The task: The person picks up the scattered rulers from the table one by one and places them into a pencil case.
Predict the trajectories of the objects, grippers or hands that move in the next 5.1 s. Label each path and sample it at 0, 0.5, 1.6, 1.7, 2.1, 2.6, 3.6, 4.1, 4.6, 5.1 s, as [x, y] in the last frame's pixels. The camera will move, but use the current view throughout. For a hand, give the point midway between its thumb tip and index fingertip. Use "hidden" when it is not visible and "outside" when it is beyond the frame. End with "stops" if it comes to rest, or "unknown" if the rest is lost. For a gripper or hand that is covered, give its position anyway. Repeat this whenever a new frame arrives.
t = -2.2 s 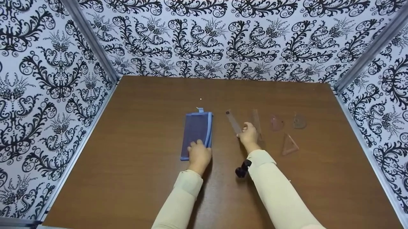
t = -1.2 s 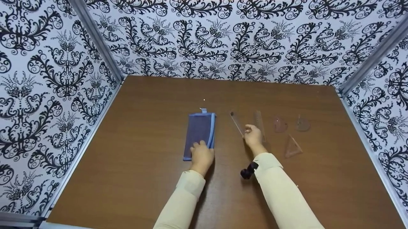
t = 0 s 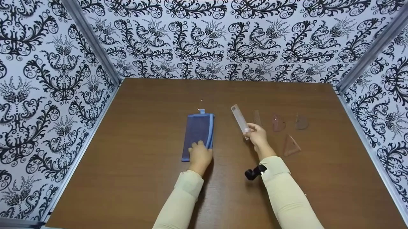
clear ruler with dark label: [241, 122] [240, 123] [236, 128] [235, 129] [233, 131] [228, 133] [219, 134] [216, 134] [213, 134] [206, 134]
right hand: [247, 131] [246, 133] [243, 137] [242, 137] [239, 139] [236, 141] [226, 141] [223, 139] [220, 138] [217, 138]

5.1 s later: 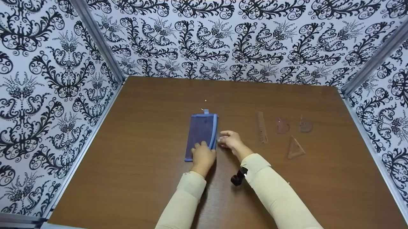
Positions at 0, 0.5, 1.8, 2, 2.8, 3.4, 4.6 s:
clear ruler with dark label: [210, 134] [207, 134] [204, 134] stops

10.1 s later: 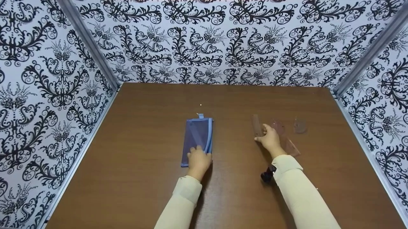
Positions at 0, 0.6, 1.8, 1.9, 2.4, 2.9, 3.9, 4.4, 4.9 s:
translucent brownish ruler: [258, 129] [258, 130] [257, 128] [257, 128] [256, 128] [256, 128] [258, 129] [259, 122] [259, 120]

